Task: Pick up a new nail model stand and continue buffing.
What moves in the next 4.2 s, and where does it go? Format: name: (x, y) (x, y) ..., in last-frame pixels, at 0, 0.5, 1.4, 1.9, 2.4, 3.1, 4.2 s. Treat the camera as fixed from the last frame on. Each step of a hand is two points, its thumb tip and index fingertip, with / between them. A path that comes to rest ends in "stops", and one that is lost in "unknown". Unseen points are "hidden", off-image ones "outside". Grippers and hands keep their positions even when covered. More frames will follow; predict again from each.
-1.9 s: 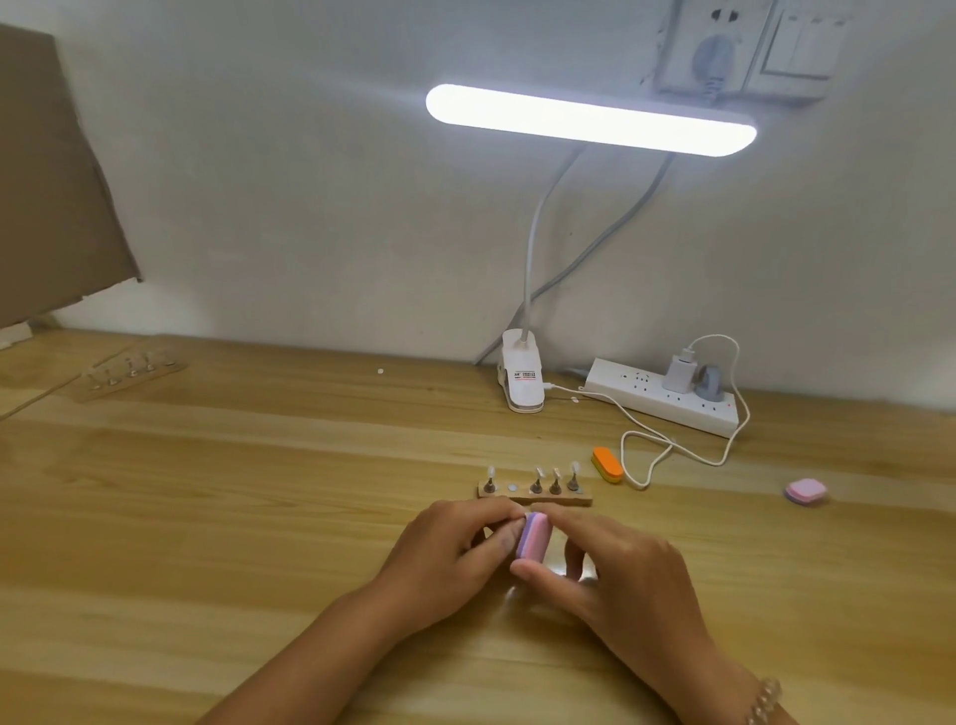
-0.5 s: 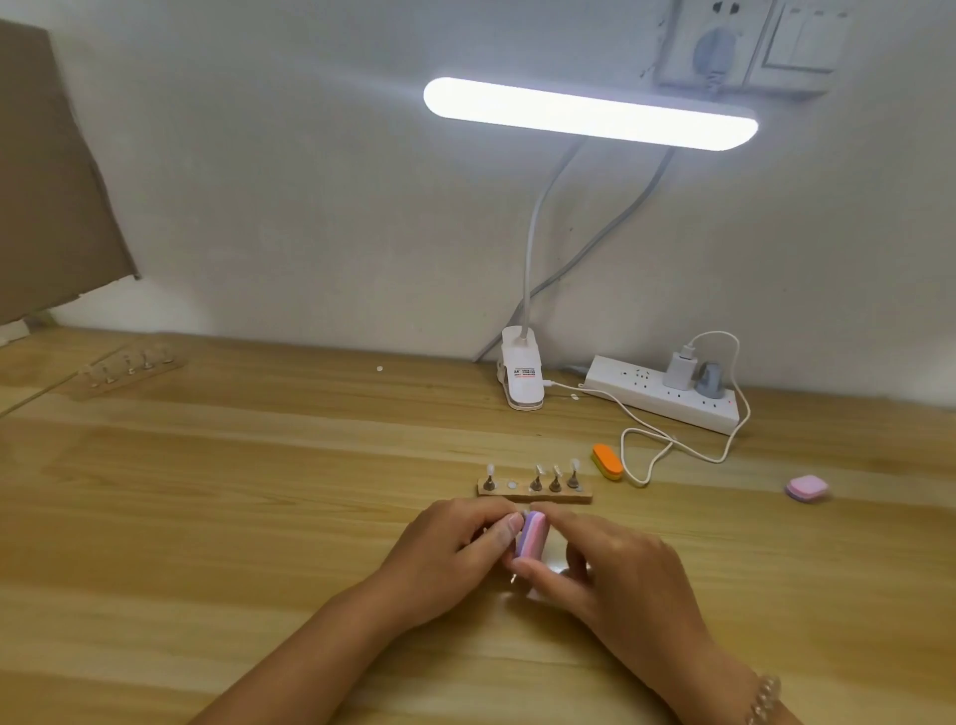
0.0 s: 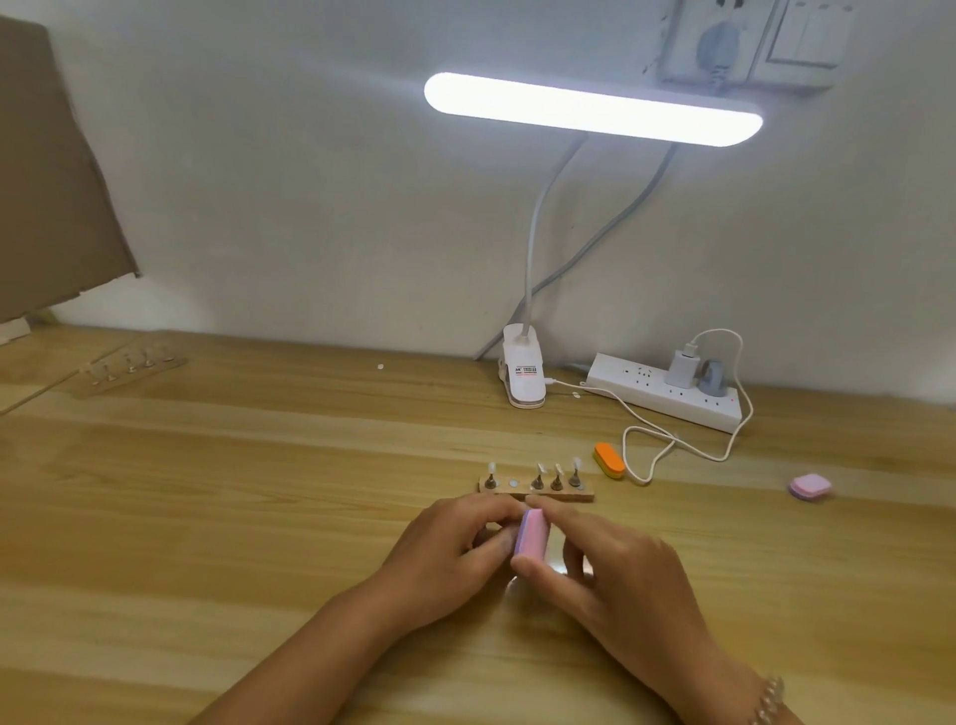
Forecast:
pink and purple nail buffer block: (530, 534) (537, 531) (553, 509) (557, 507) (594, 486) (572, 501) (573, 500)
small metal nail tip stand: hidden hidden (529, 528) (533, 526) (515, 488) (512, 474) (515, 469)
small metal nail tip stand: (539, 478) (539, 478) (539, 478) (539, 478) (539, 478) (539, 478) (545, 511)
left hand: (518, 532)/(544, 530) (529, 536)/(543, 533) (527, 530)/(539, 540) (526, 530)/(536, 536) (515, 495)/(520, 495) (509, 474)/(519, 473) (546, 522)/(549, 513)
right hand: (520, 549)/(527, 498) (521, 547)/(531, 505) (535, 531)/(544, 496) (533, 532)/(543, 491) (575, 498)/(579, 508) (565, 520)/(562, 510) (558, 530)/(575, 487)

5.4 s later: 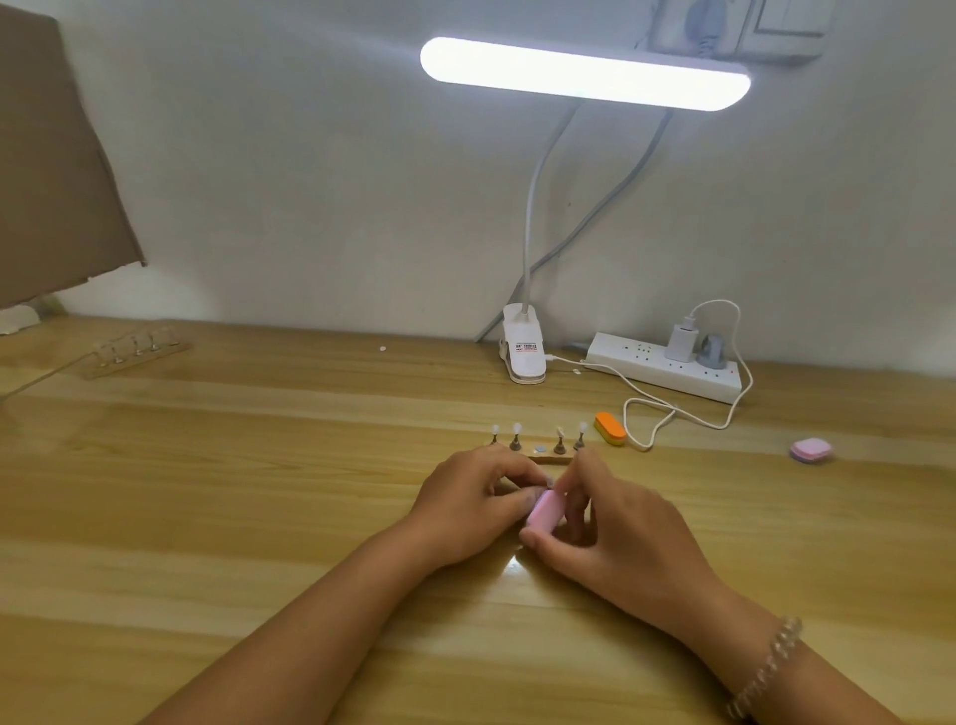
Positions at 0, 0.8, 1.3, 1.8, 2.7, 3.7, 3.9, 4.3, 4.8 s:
pink and purple nail buffer block: (545, 511) (571, 472) (548, 488) (542, 494) (560, 475) (561, 470) (550, 479) (562, 470) (563, 465)
small metal nail tip stand: (535, 493) (543, 479) hidden hidden hidden hidden hidden (538, 478) (539, 475)
left hand: (540, 493)/(557, 486) (537, 484)/(551, 480) (534, 482)/(556, 482) (533, 486)/(558, 484) (543, 480)/(556, 488) (540, 479)/(553, 482) (535, 480)/(551, 482) stops
right hand: (531, 530)/(568, 496) (552, 493)/(590, 471) (539, 511)/(562, 483) (531, 515)/(558, 489) (552, 481)/(568, 479) (553, 479)/(561, 471) (542, 494)/(552, 473) (550, 486)/(565, 475) (551, 483)/(566, 471)

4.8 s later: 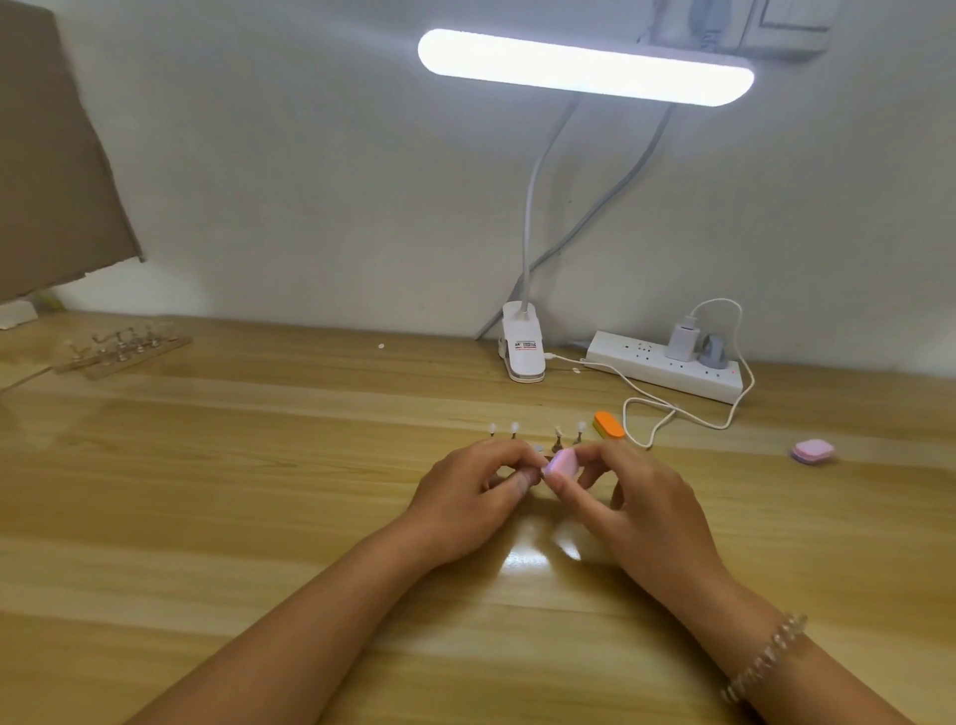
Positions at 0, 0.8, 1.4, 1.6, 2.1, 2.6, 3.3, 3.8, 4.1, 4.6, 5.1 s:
pink and purple nail buffer block: (560, 465) (563, 469) (547, 479) (558, 469) (570, 459) (561, 464) (549, 471) (547, 477) (541, 481) (573, 456) (569, 461)
right hand: (547, 482)/(563, 470) (546, 484)/(568, 472) (537, 501)/(555, 477) (543, 493)/(567, 473) (551, 480)/(570, 461) (549, 480)/(563, 461) (540, 497)/(546, 456) (534, 500)/(551, 474) (531, 502)/(549, 476) (556, 472)/(573, 462) (555, 471)/(567, 458)

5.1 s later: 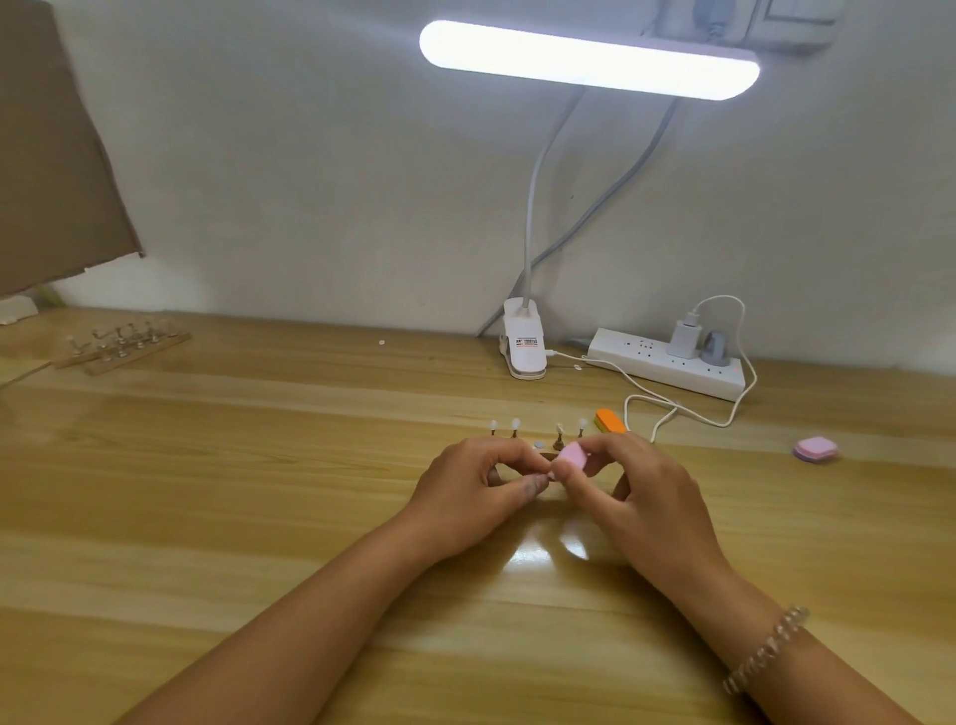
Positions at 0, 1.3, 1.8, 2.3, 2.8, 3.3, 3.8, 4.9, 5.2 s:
pink and purple nail buffer block: (571, 457) (560, 457) (551, 476) (548, 478) (551, 473) (553, 467) (556, 464) (551, 473) (561, 463)
right hand: (556, 468)/(568, 455) (550, 469)/(562, 453) (533, 495)/(560, 471) (535, 497)/(560, 472) (536, 493)/(560, 470) (540, 488)/(554, 459) (546, 487)/(552, 454) (538, 490)/(549, 468) (546, 477)/(561, 465)

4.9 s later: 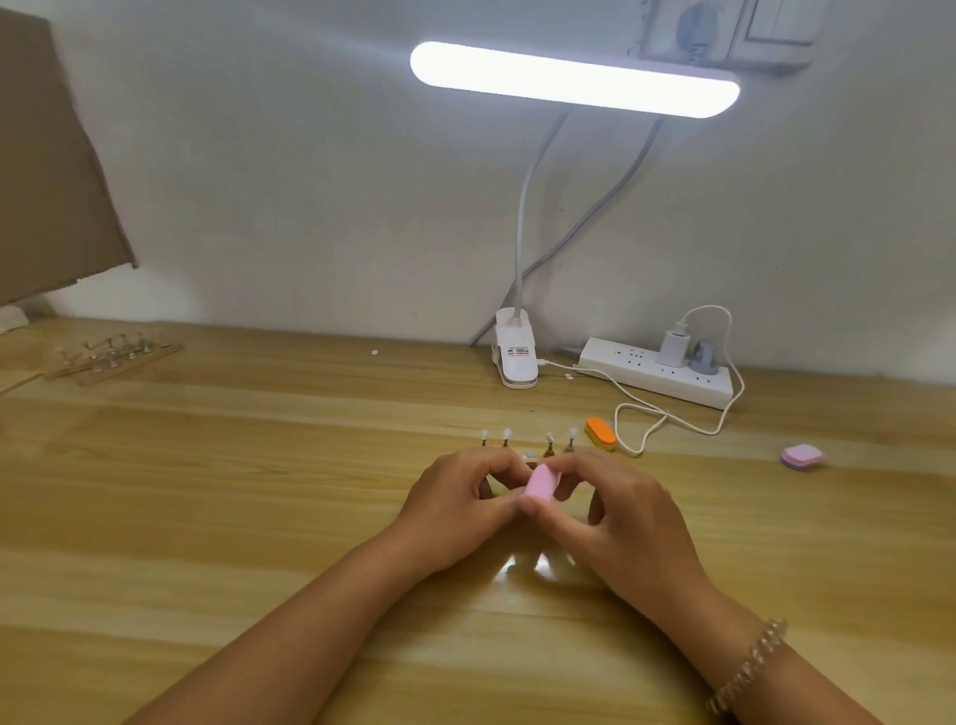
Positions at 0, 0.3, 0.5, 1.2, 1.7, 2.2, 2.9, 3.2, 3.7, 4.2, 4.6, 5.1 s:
pink and purple nail buffer block: (541, 483) (551, 473) (540, 486) (557, 467) (557, 466) (561, 464) (546, 478) (557, 467) (542, 476) (540, 482) (558, 468) (540, 481)
left hand: (539, 496)/(541, 495) (534, 493)/(540, 493) (533, 497)/(538, 494) (537, 482)/(544, 485) (527, 473)/(540, 485) (524, 472)/(542, 483) (530, 488)/(543, 485) (532, 482)/(544, 479) (520, 481)/(543, 478) (525, 487)/(545, 486) stops
right hand: (528, 500)/(539, 477) (536, 486)/(551, 474) (527, 501)/(544, 485) (547, 479)/(553, 473) (539, 487)/(557, 469) (545, 480)/(559, 469) (531, 490)/(547, 481) (545, 478)/(557, 474) (531, 491)/(546, 478) (528, 496)/(539, 477) (544, 476)/(555, 471) (529, 494)/(537, 474)

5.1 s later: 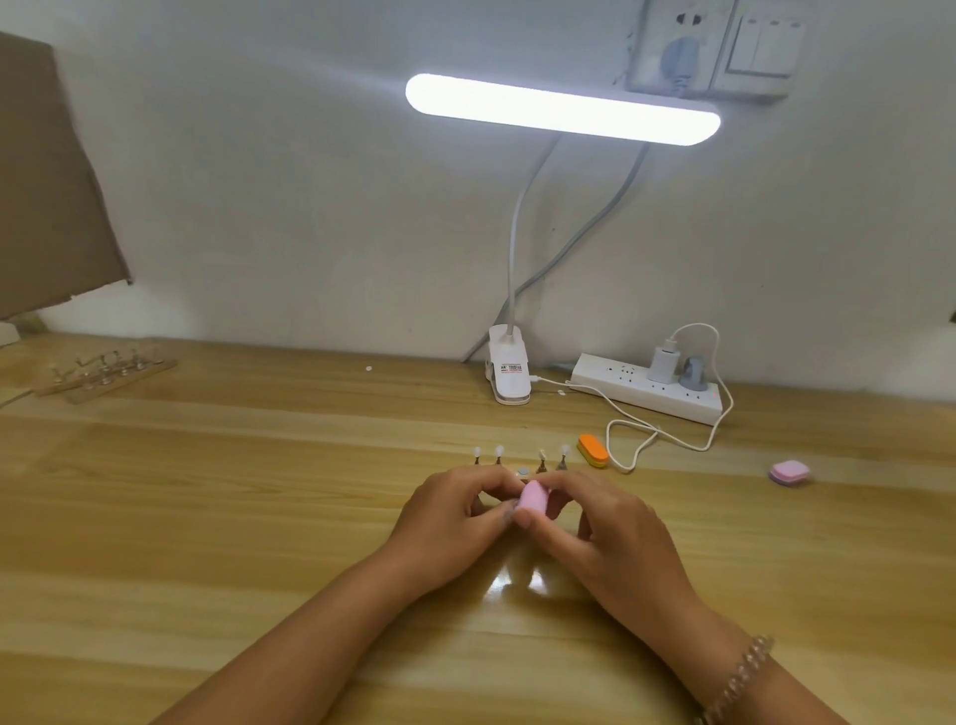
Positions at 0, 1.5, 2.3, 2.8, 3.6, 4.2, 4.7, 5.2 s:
pink and purple nail buffer block: (532, 499) (591, 461) (580, 468) (578, 469) (588, 464) (530, 521) (527, 518) (538, 507)
small metal nail tip stand: hidden (524, 431) (525, 459) stops
small metal nail tip stand: (542, 463) (542, 463) (542, 463) (544, 464) (534, 513) hidden hidden (517, 515)
left hand: (522, 505)/(534, 505) (532, 439)/(525, 440) (539, 461)/(525, 458) (550, 477)/(542, 453) (533, 514)/(540, 518) (512, 520)/(531, 511) stops
right hand: (521, 513)/(529, 492) (597, 450)/(585, 461) (580, 457)/(577, 464) (577, 459)/(573, 465) (574, 478)/(583, 444) (515, 554)/(543, 507) (513, 544)/(542, 506) (521, 531)/(553, 500)

